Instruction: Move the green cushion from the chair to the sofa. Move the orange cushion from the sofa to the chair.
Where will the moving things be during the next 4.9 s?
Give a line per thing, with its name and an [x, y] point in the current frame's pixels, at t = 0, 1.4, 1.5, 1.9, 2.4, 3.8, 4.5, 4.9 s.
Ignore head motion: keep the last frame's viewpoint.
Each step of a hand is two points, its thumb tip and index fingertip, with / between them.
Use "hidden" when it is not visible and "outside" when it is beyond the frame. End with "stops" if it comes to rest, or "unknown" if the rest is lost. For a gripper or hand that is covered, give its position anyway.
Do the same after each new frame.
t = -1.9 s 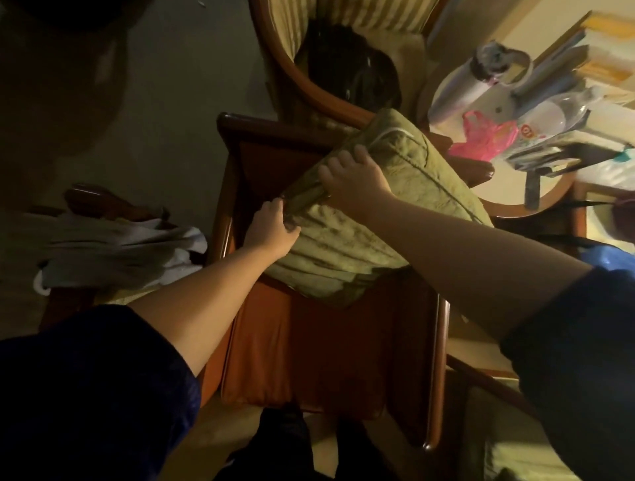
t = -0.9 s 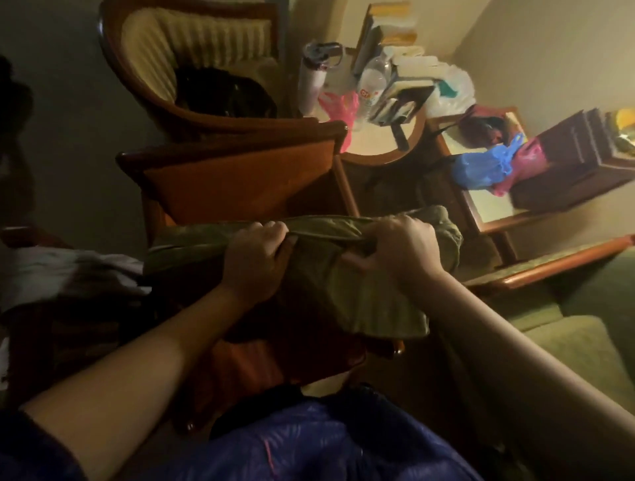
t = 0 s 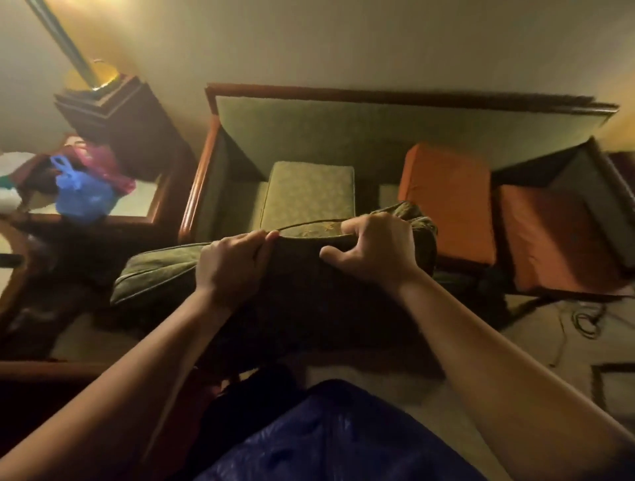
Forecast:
green back cushion: [288, 278] [313, 184] stops
orange cushion: [449, 203] [449, 203] [449, 203] [449, 203] [446, 199] [526, 329] outside outside
left hand: [275, 232]/[265, 245] [345, 148]/[344, 145] [356, 150]/[356, 146] [400, 163]/[394, 164] [420, 197]/[400, 205] [524, 306]/[466, 331] outside outside
right hand: [320, 249]/[340, 225] [378, 153]/[380, 141] [391, 153]/[390, 140] [430, 164]/[419, 156] [415, 183]/[410, 175] [515, 295]/[507, 251] outside/[128, 440] outside

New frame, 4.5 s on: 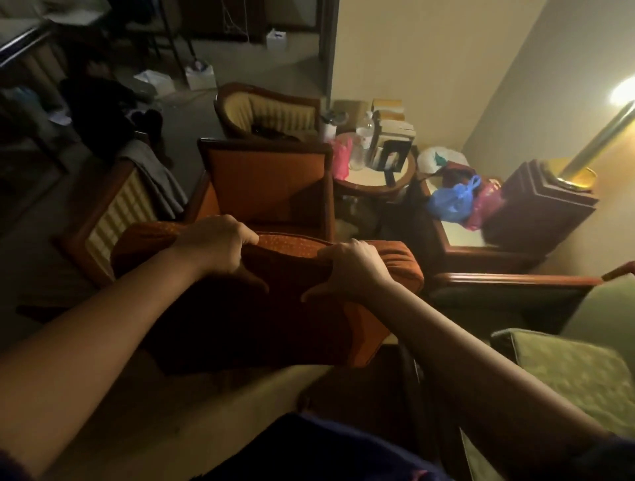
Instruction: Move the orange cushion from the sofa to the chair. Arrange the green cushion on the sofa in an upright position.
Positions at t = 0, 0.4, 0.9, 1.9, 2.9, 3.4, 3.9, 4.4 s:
green back cushion: [570, 382] [570, 382] [570, 382] [570, 382] [570, 382] [570, 382] [583, 439] [613, 448]
orange cushion: [268, 296] [250, 187] [234, 120] [257, 154] hidden hidden hidden hidden
left hand: [273, 293]/[260, 243] [241, 193]/[239, 179] [230, 133]/[229, 125] [243, 179]/[243, 156] [468, 361]/[481, 354] [566, 444]/[573, 443] [526, 415]/[540, 409] [593, 429]/[594, 433]
right hand: [303, 298]/[331, 273] [272, 196]/[281, 180] [250, 135]/[265, 132] [281, 171]/[287, 153] [505, 415]/[527, 413] outside [542, 474]/[559, 480] outside

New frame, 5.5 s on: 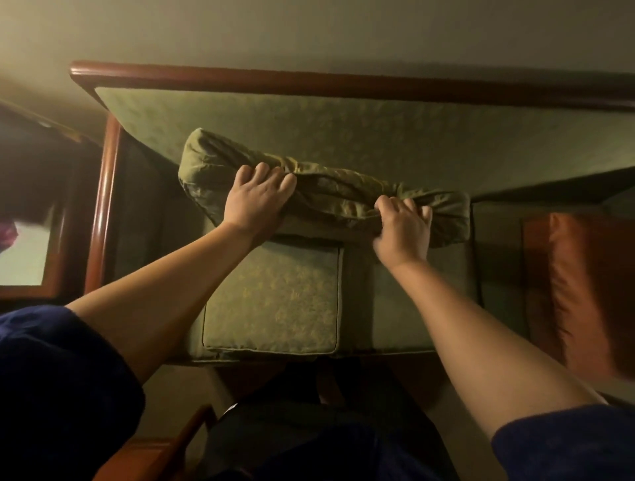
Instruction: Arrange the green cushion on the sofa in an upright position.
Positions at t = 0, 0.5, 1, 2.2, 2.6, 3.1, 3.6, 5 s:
green back cushion: [322, 200] [463, 148] [450, 168] [410, 165] stops
green back cushion: [276, 296] [276, 296] [276, 296] [268, 266] [267, 266] [208, 245] [175, 246] [227, 149]
left hand: [283, 210]/[284, 182] [424, 159]/[429, 126] [435, 166]/[436, 134] [347, 288]/[329, 287] [332, 287]/[325, 286] [179, 269]/[172, 267] [170, 275]/[131, 268] [218, 153]/[189, 106]
right hand: [382, 236]/[378, 213] [531, 168]/[530, 144] [503, 174]/[510, 150] [354, 259]/[337, 252] [339, 256]/[332, 252] [255, 240]/[236, 214] [186, 211]/[182, 203] [244, 154]/[250, 112]

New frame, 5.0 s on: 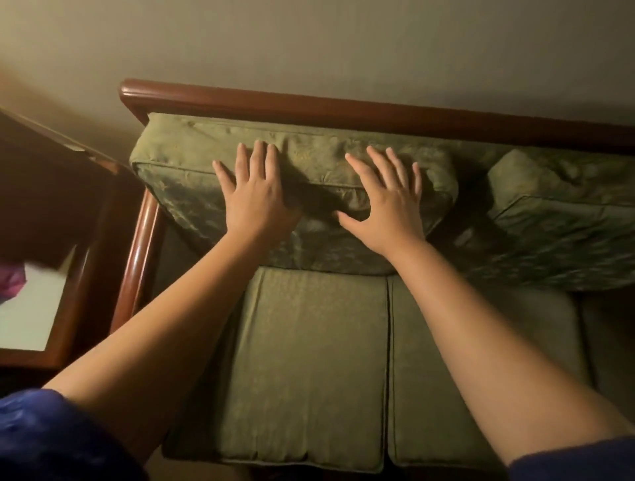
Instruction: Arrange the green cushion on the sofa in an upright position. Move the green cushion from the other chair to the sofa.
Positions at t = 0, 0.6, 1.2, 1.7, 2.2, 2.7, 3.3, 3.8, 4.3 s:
green back cushion: [556, 218] [556, 218] [582, 230] [552, 225] [381, 151] stops
left hand: [299, 204]/[271, 142] [602, 237]/[598, 190] [587, 233]/[586, 208] [566, 236]/[580, 184] outside outside outside outside outside
right hand: [338, 209]/[354, 155] [628, 240]/outside outside outside outside outside outside outside outside

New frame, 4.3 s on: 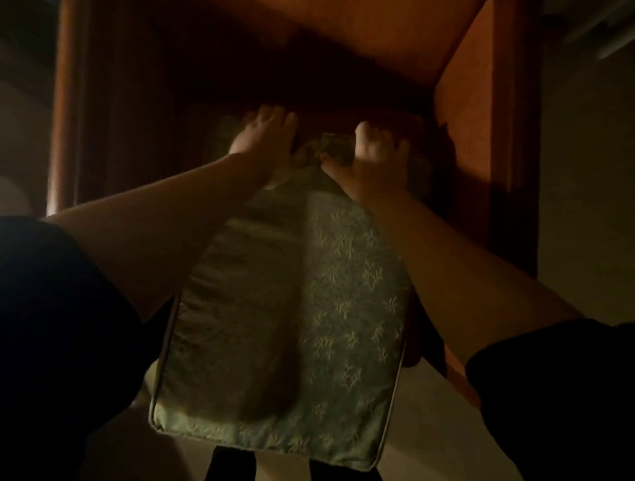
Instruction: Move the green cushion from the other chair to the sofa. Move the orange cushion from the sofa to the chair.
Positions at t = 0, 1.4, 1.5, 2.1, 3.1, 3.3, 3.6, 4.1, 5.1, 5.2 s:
green back cushion: [293, 288] hidden hidden outside outside outside stops

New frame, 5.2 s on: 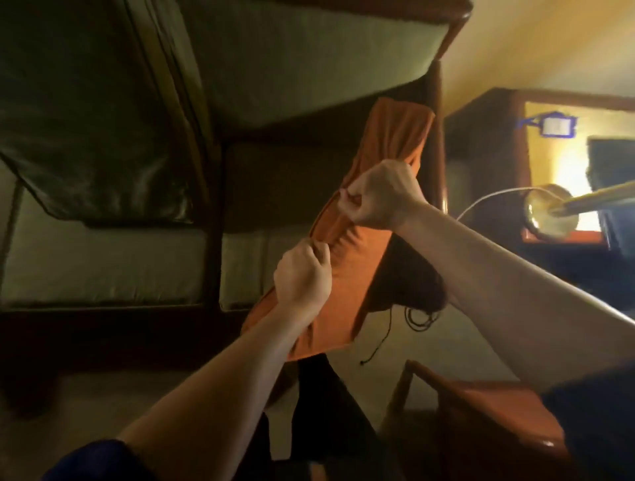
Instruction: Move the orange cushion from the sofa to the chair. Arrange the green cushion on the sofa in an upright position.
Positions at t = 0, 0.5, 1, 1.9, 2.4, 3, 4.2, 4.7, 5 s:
orange cushion: [342, 238] [411, 396] outside outside outside outside hidden hidden hidden
left hand: [315, 237]/[319, 257] [483, 366]/[414, 347] outside outside outside outside outside outside outside
right hand: [344, 186]/[370, 206] [587, 408]/[526, 403] outside outside outside outside outside outside outside

